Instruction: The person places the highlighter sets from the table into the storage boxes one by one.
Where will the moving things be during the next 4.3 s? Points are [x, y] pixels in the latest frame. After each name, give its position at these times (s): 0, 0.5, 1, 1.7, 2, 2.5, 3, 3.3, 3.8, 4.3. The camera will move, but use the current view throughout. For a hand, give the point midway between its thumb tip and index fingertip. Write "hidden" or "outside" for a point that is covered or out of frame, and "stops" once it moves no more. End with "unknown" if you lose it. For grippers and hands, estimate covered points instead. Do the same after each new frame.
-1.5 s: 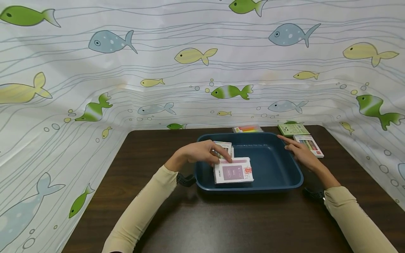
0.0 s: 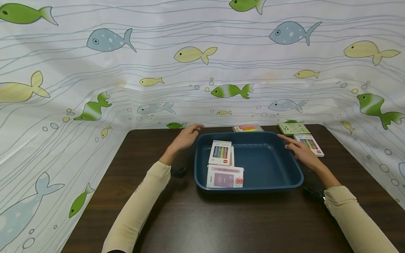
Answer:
right hand: [281, 139] [281, 139] [281, 139] [281, 139] [282, 139] [300, 135] [320, 139] [310, 142] [305, 145] [307, 145]

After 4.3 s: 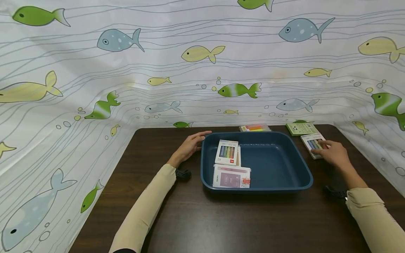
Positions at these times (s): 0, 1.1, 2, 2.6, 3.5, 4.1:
white box of colored markers: [314, 145] [309, 139] [285, 139] [271, 148] [265, 155] [261, 161]
right hand: [317, 146] [312, 137] [290, 138] [275, 147] [268, 155] [276, 148]

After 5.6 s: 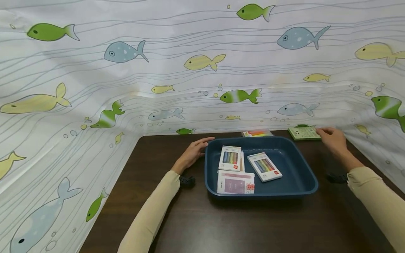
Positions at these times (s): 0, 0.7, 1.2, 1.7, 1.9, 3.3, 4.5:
green panda box: [305, 133] [303, 131] [303, 130] [302, 128] [302, 129] [298, 127] [283, 134]
right hand: [318, 130] [308, 133] [308, 133] [314, 126] [313, 127] [309, 126] [295, 130]

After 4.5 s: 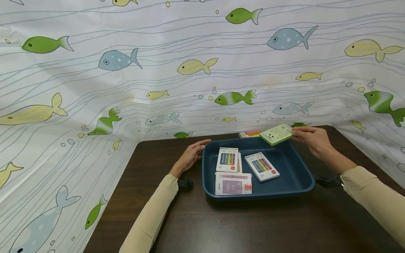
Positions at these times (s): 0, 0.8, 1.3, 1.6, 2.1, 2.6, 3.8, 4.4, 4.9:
green panda box: [277, 134] [266, 149] [264, 160] [257, 168] stops
right hand: [290, 130] [278, 140] [273, 149] [273, 145] [274, 140] [277, 131] [276, 120] [273, 131] [270, 135]

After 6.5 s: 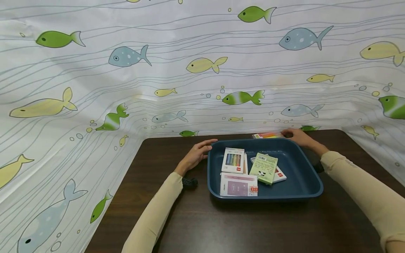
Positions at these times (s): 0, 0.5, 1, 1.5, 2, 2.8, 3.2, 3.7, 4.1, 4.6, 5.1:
clear pack of rainbow highlighters: [268, 136] [269, 136] [273, 136] [273, 135] [274, 134] [273, 134] [277, 133] [282, 130] [283, 129] [284, 128] [281, 133]
right hand: [280, 136] [280, 138] [288, 136] [287, 137] [286, 133] [287, 133] [291, 129] [295, 126] [297, 125] [299, 124] [295, 126]

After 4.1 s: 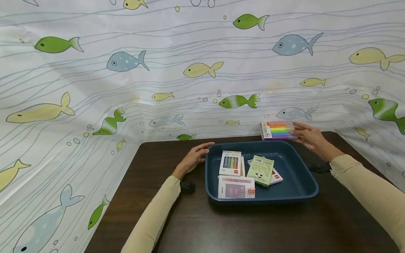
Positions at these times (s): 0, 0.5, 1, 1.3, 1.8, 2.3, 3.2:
clear pack of rainbow highlighters: [278, 131] [280, 130] [276, 135] [277, 133] [277, 133] [275, 140] hidden

